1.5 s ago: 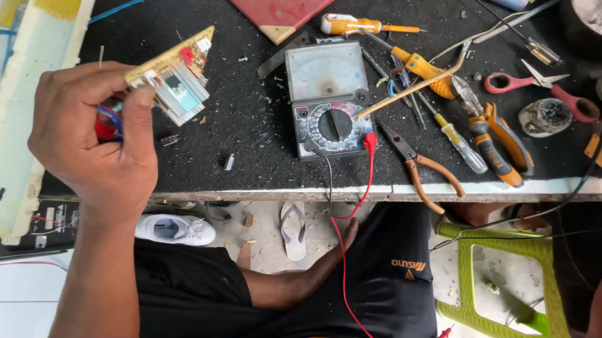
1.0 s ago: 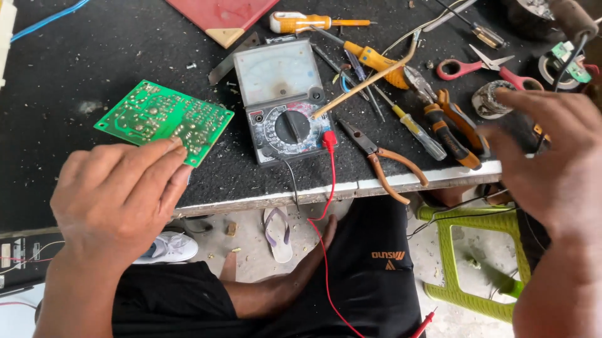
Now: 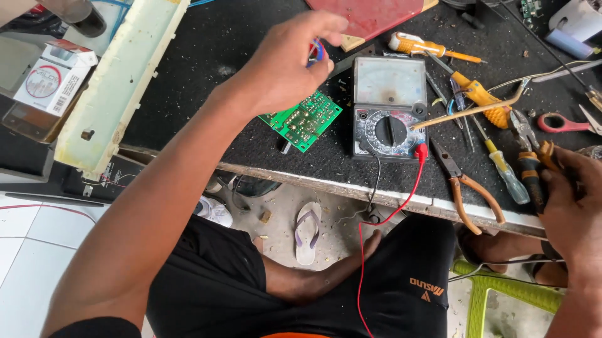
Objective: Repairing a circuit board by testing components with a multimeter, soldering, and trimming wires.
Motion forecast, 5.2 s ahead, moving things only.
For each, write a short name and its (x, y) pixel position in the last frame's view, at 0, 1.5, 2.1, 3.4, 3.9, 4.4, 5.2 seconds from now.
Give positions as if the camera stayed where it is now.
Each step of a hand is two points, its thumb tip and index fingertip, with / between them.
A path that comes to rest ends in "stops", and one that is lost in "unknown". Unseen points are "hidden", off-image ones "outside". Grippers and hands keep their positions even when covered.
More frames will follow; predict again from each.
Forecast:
green circuit board: (303, 117) (311, 110) (350, 194) (342, 261) (335, 262) (329, 254) (245, 93)
blue and red solder spool: (315, 54) hidden (304, 86) stops
orange and black cutting pliers: (533, 158) hidden (404, 288) (395, 305) (392, 305) (387, 295) (589, 202)
left hand: (323, 64)/(343, 30) (309, 156)/(328, 75) (386, 234)/(366, 167) (378, 279)/(387, 252) (380, 271)/(383, 252) (363, 280)/(374, 237) (280, 141)/(259, 68)

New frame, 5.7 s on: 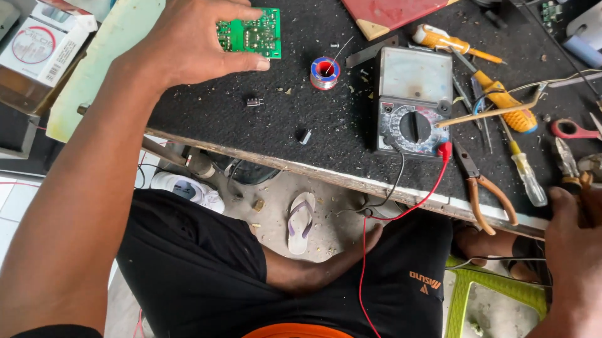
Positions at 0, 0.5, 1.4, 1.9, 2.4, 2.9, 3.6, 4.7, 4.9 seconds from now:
orange and black cutting pliers: (571, 174) (581, 192) stops
small cylindrical capacitor: (305, 136) (305, 136) (339, 205) (354, 244) (368, 284) (337, 275) (320, 246) (343, 282) (341, 285)
red multimeter probe: hidden outside (457, 331) outside (356, 313) (458, 286) outside (358, 309) (360, 311)
black multimeter probe: hidden hidden hidden hidden hidden hidden outside (361, 300) (360, 300)
right hand: (559, 193)/(570, 192) (459, 297)/(468, 290) outside/(452, 331) outside (340, 297)/(340, 272) (440, 297)/(448, 268) outside/(533, 337) (362, 317)/(360, 282) (360, 315)/(360, 282)

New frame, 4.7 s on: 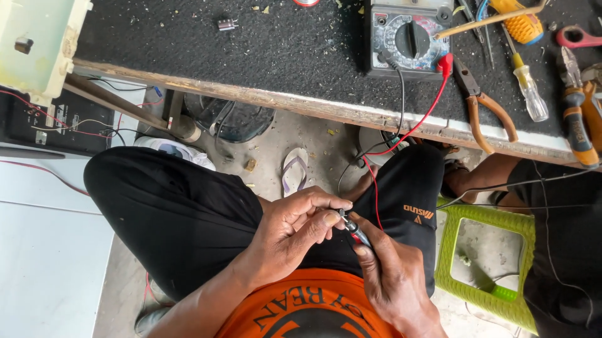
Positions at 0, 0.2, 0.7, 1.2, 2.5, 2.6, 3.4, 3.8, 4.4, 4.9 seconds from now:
small cylindrical capacitor: (340, 213) (337, 216) (339, 222) (342, 224) (348, 234) (348, 235) (351, 238) stops
red multimeter probe: (357, 238) (357, 240) (362, 244) (367, 247) (365, 239) (366, 241) stops
black multimeter probe: (358, 234) (357, 233) (357, 241) (358, 241) (357, 258) (358, 260) (360, 264) stops
left hand: (332, 218)/(349, 206) (337, 227)/(352, 209) (345, 233)/(352, 216) (345, 233)/(356, 217) (346, 240)/(355, 228) (347, 241)/(357, 229) (348, 245)/(358, 230) stops
right hand: (360, 249)/(357, 217) (358, 248)/(356, 217) (356, 254)/(357, 225) (350, 263)/(361, 220) (368, 248)/(362, 230) (369, 249)/(362, 232) (368, 251)/(362, 236) stops

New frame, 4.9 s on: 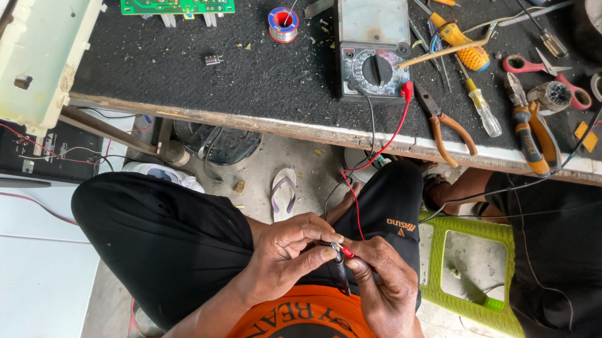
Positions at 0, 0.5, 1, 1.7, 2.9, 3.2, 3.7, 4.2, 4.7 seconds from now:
red multimeter probe: (347, 252) (347, 253) (347, 253) (347, 253) (347, 253) (348, 255) (350, 255) (357, 262) (363, 266)
black multimeter probe: (341, 269) (342, 271) (341, 271) (342, 270) (342, 269) (344, 271) (344, 270) (339, 256) (339, 256)
right hand: (350, 261)/(344, 246) (350, 260)/(344, 245) (350, 260)/(344, 246) (350, 261)/(344, 245) (350, 262)/(344, 247) (349, 263)/(344, 248) (351, 262)/(346, 247) (338, 270)/(346, 256) (340, 267)/(345, 254)

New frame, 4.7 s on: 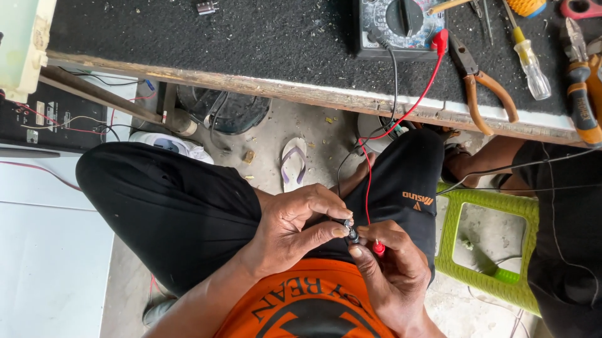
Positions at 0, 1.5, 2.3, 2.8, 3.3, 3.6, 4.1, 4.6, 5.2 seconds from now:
small cylindrical capacitor: (345, 223) (352, 237) (354, 243) stops
red multimeter probe: (378, 248) (386, 255) (392, 264) stops
black multimeter probe: (353, 237) (357, 261) (362, 270) stops
left hand: (345, 232)/(346, 218) (353, 246)/(353, 232) (358, 250)/(359, 238) stops
right hand: (354, 249)/(359, 235) (369, 249)/(362, 237) (366, 253)/(361, 243) stops

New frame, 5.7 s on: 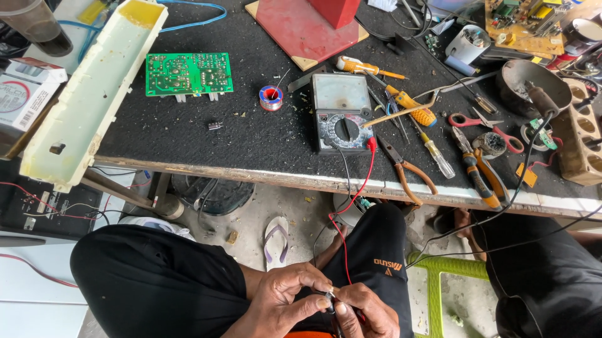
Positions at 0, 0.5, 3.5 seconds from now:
left hand: (327, 300)/(329, 290) (327, 300)/(329, 290) (304, 309)/(320, 298)
right hand: (336, 303)/(334, 301) (336, 303)/(332, 297) outside

